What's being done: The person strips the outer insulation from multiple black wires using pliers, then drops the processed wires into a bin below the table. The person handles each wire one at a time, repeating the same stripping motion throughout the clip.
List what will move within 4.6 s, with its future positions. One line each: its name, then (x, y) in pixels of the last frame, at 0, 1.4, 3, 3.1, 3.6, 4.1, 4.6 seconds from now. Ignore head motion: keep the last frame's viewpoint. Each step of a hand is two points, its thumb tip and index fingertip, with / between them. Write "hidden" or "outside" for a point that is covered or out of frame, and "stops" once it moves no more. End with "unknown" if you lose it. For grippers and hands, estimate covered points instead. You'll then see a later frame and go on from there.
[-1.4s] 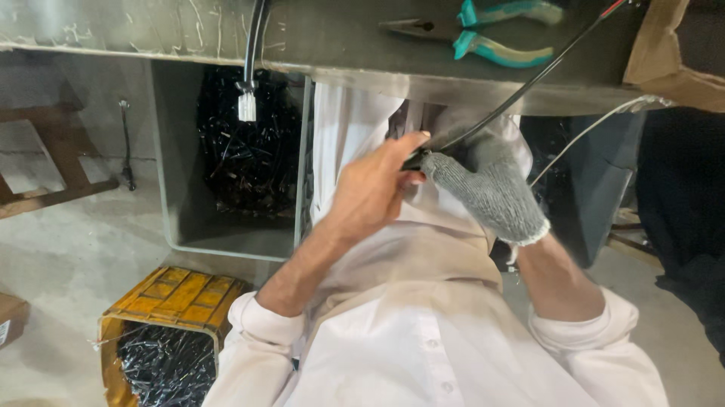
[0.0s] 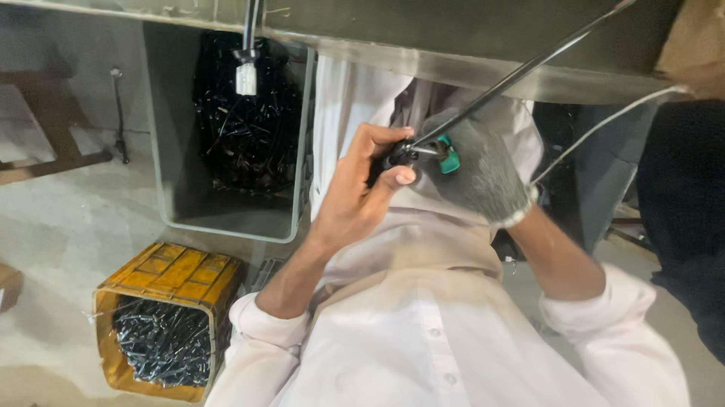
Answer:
teal-handled needle-nose pliers: (445, 153) (456, 143) outside stops
black sleeved wire with socket: (498, 87) (518, 71) hidden hidden hidden hidden hidden
black sleeved wire with socket: hidden hidden hidden (610, 14) (451, 151) (496, 48) (550, 109)
right hand: (424, 157)/(433, 131) (433, 154)/(438, 122) outside (617, 76)/(675, 34) (447, 158)/(439, 137) (453, 156)/(466, 121) (430, 162)/(454, 142)

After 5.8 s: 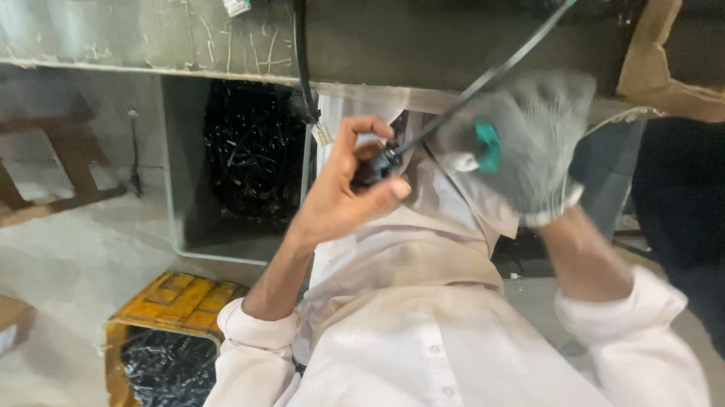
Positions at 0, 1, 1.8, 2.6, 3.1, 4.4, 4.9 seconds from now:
teal-handled needle-nose pliers: (485, 149) (448, 177) (431, 181) (426, 175) (467, 33) (475, 44) (475, 44)
black sleeved wire with socket: (473, 89) (503, 121) (481, 99) (478, 88) hidden hidden hidden
black sleeved wire with socket: hidden hidden hidden hidden hidden (452, 158) (525, 115)
left hand: (401, 179)/(387, 139) (410, 199)/(409, 174) (407, 171)/(394, 146) (384, 188)/(363, 164) (255, 110)/(237, 92) (347, 163)/(324, 147) (412, 197)/(412, 165)
right hand: (446, 134)/(475, 112) (435, 175)/(438, 160) (415, 191)/(430, 159) (405, 192)/(414, 155) (434, 73)/(464, 42) (430, 191)/(434, 147) (461, 170)/(444, 163)

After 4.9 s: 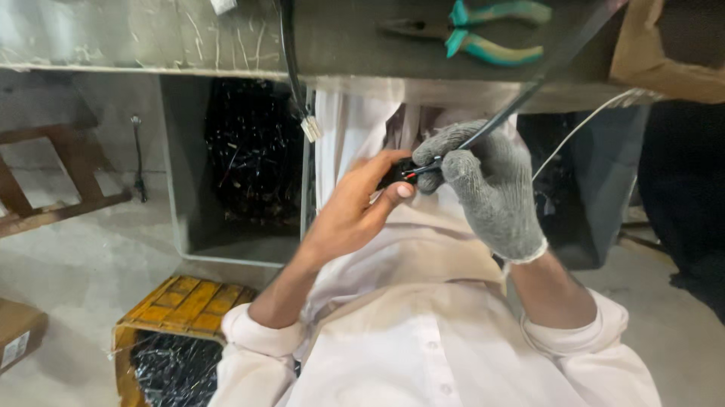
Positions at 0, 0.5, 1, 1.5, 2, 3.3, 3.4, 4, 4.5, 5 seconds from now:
teal-handled needle-nose pliers: (459, 31) (459, 31) (459, 31) (466, 120) (456, 165) (430, 184) (432, 184) (425, 177) (434, 170) (449, 167)
black sleeved wire with socket: (515, 105) (538, 125) (511, 106) (450, 72) (480, 113) (464, 95) (466, 95) (479, 94) (500, 104) (500, 98)
left hand: (408, 191)/(406, 160) (413, 194)/(422, 167) (423, 181)/(428, 162) (382, 171)/(363, 130) (414, 195)/(397, 161) (407, 180)/(381, 150) (406, 179)/(382, 150) (400, 162)/(385, 134) (401, 181)/(395, 153) (420, 190)/(406, 157)
right hand: (452, 160)/(437, 156) (407, 202)/(428, 177) (432, 175)/(446, 165) (458, 104)/(484, 73) (433, 162)/(468, 131) (412, 203)/(432, 173) (412, 204)/(430, 173) (413, 191)/(431, 161) (417, 179)/(418, 153) (438, 175)/(435, 149)

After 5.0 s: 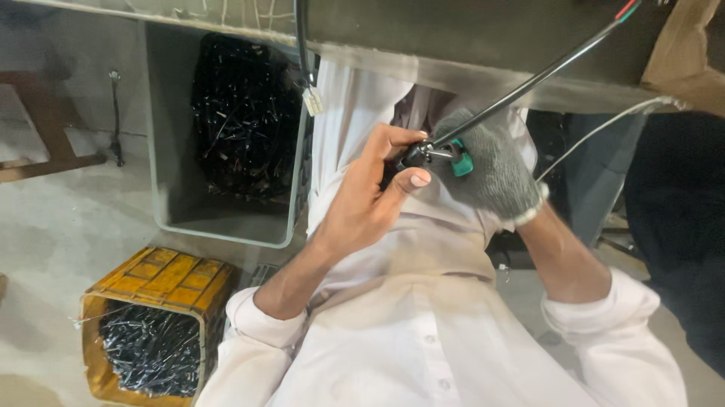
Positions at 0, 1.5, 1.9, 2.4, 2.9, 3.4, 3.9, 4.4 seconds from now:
teal-handled needle-nose pliers: (458, 156) (495, 9) stops
black sleeved wire with socket: hidden hidden (394, 104) (459, 127) (545, 98) (521, 105) (535, 111) (502, 77)
right hand: (443, 163)/(444, 135) (566, 20)/outside (471, 129)/(464, 116) (449, 147)/(447, 119) (465, 143)/(455, 135) (423, 172)/(442, 149) (443, 175)/(447, 162) (467, 123)/(477, 116)

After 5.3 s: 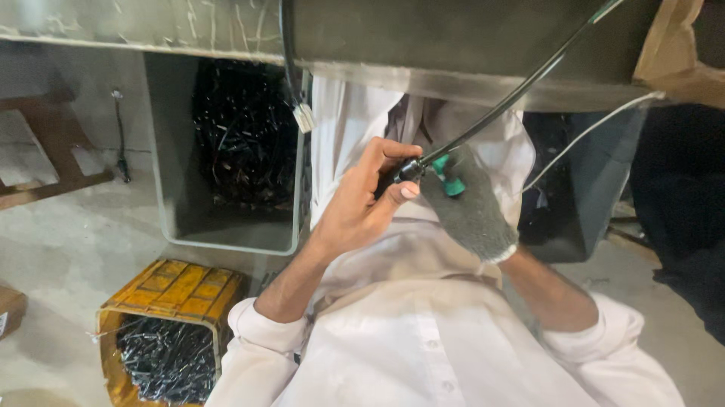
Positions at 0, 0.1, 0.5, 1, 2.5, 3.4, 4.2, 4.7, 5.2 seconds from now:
teal-handled needle-nose pliers: (447, 176) (446, 174) (443, 175) (451, 164) (435, 174) (440, 149) (490, 13) stops
black sleeved wire with socket: (515, 94) (513, 106) (511, 100) (517, 111) (490, 81) (370, 149) hidden hidden hidden
black sleeved wire with socket: hidden hidden hidden hidden hidden hidden hidden (450, 82) (450, 165)
left hand: (418, 186)/(414, 155) (416, 190)/(413, 160) (410, 189)/(407, 155) (403, 198)/(408, 165) (411, 161)/(397, 128) (339, 195)/(310, 162) unknown
right hand: (427, 178)/(440, 152) (438, 182)/(434, 152) (426, 182)/(430, 152) (431, 166)/(438, 144) (412, 188)/(430, 156) (423, 158)/(429, 124) (474, 53)/outside (514, 112)/(520, 89) (439, 191)/(438, 147)

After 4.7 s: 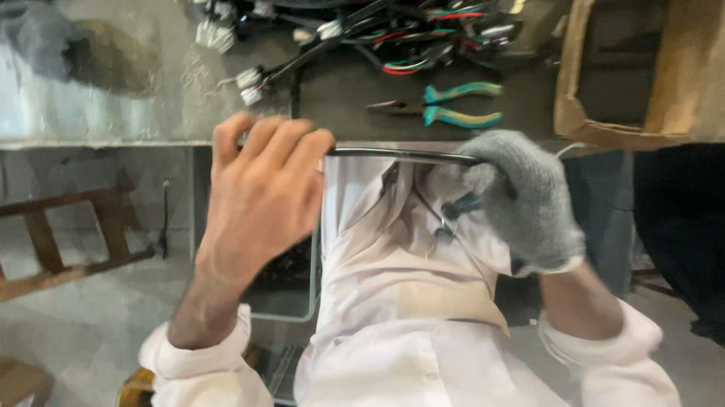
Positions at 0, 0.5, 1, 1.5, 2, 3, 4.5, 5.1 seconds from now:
teal-handled needle-nose pliers: (433, 107) (433, 107) (433, 107) (433, 107) (433, 107) (417, 214) (425, 214) (431, 122)
black sleeved wire with socket: (391, 154) (406, 211) (481, 164) (501, 193) (481, 167) (463, 176) (466, 163) hidden
left hand: (345, 159)/(346, 137) (329, 213)/(312, 204) (400, 235)/(402, 215) (404, 237)/(410, 215) (406, 232)/(409, 212) (385, 240)/(382, 218) (382, 220)/(387, 201) (257, 211)/(212, 204)
right hand: (443, 169)/(443, 154) (402, 232)/(397, 199) (440, 204)/(432, 198) (406, 241)/(423, 215) (411, 224)/(424, 208) (413, 222)/(411, 201) (410, 217)/(408, 200) (406, 152)/(428, 97)

